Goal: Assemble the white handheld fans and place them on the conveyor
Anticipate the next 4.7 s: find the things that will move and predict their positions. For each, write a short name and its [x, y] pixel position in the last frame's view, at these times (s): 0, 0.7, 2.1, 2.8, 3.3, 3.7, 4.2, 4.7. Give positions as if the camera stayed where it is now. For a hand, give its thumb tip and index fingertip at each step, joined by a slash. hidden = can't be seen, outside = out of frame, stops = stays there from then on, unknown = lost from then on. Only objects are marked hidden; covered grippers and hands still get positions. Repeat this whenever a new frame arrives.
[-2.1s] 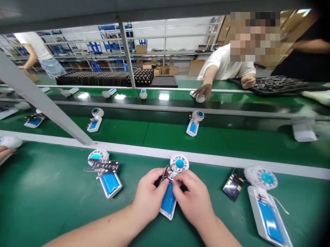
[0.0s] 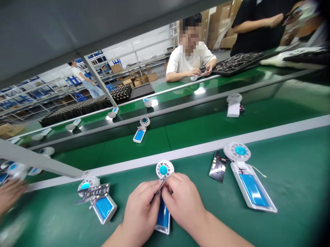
white handheld fan with blue battery: [163, 198] [154, 157] [15, 158] stops
white handheld fan with blue battery: [141, 130] [141, 130] [155, 201] [157, 203] [163, 208] [164, 207] [160, 207] [160, 203]
left hand: [159, 193]/[167, 183] [157, 145]/[158, 141] [149, 177]/[149, 168] [144, 189]/[144, 185] [156, 194]/[161, 188] stops
right hand: [168, 186]/[167, 194] [169, 171]/[170, 160] [165, 181]/[158, 184] [165, 185]/[162, 192] [165, 189]/[163, 196] [166, 189]/[165, 196] [164, 190]/[161, 196] [165, 190]/[160, 196]

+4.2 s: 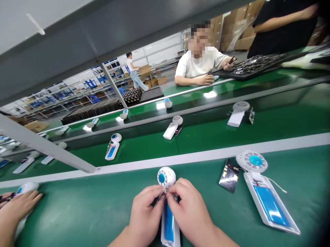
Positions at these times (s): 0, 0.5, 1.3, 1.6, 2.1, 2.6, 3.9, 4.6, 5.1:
white handheld fan with blue battery: [169, 207] [168, 203] [107, 128] [76, 146] stops
white handheld fan with blue battery: [173, 128] [173, 128] [173, 128] [149, 129] [169, 183] [166, 190] [170, 195] [171, 200] [171, 200]
left hand: [162, 196]/[168, 192] [163, 196]/[170, 192] [138, 132]/[136, 128] [152, 135]/[150, 134] [166, 181]/[170, 186] [167, 189]/[165, 179] [159, 185]/[165, 178] [166, 190]/[172, 185] [165, 191]/[171, 186]

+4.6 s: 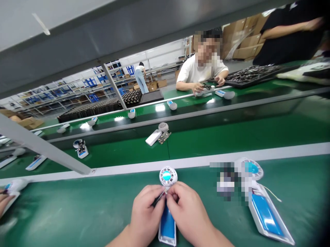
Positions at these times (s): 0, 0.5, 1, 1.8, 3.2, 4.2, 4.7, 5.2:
white handheld fan with blue battery: [168, 206] [167, 206] [167, 205] [164, 205] [165, 205] [109, 140] stops
white handheld fan with blue battery: [157, 134] [157, 134] [157, 134] [157, 134] [157, 134] [157, 134] [86, 144] [141, 181]
left hand: [163, 195]/[170, 190] [162, 196]/[168, 192] [163, 196]/[169, 192] [162, 195]/[169, 194] [163, 195]/[168, 195] [122, 134]/[120, 132] [104, 140]/[102, 138] [137, 171]/[146, 165]
right hand: [172, 194]/[170, 203] [172, 194]/[170, 202] [172, 193]/[168, 201] [170, 193]/[170, 201] [169, 194]/[165, 198] unknown

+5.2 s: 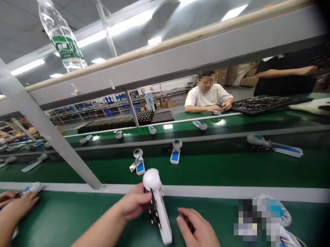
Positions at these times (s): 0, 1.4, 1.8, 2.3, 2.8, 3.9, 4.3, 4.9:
white handheld fan with blue battery: [158, 204] [180, 236] [183, 239] [185, 241] [184, 237] [154, 160] [143, 155] [143, 155]
white handheld fan with blue battery: [176, 152] [176, 152] [176, 152] [176, 152] [176, 152] [176, 152] [167, 188] [160, 217]
left hand: [152, 193]/[158, 188] [173, 216]/[176, 208] [176, 225]/[184, 221] [176, 228]/[186, 222] [176, 227]/[185, 220] [154, 152]/[152, 151] unknown

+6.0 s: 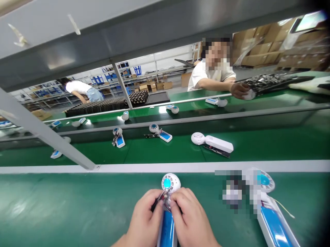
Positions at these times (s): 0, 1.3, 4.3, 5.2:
white handheld fan with blue battery: [168, 209] [172, 210] [129, 148] [129, 148]
white handheld fan with blue battery: [160, 133] [160, 133] [124, 175] [160, 211]
left hand: [162, 200]/[169, 194] [164, 208]/[172, 201] [130, 194]/[132, 194] [141, 197]/[145, 199]
right hand: [174, 199]/[170, 208] [172, 204]/[172, 214] [171, 192]/[170, 192] [167, 199]/[164, 202]

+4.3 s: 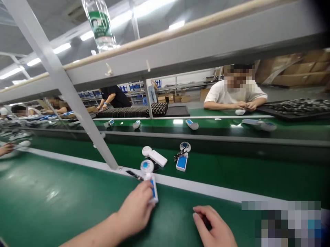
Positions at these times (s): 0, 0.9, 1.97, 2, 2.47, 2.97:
white handheld fan with blue battery: [150, 181] [187, 229] [187, 240] [187, 240] [189, 242] [191, 242]
left hand: [151, 203]/[152, 202] [163, 209]/[167, 212] [179, 224]/[189, 218] [179, 225]/[190, 219] [181, 227]/[192, 220] [182, 227]/[192, 222]
right hand: [195, 213]/[192, 212] [189, 219]/[185, 221] [190, 226]/[186, 235] [191, 227]/[186, 235] [192, 226]/[191, 238] [191, 227]/[189, 236]

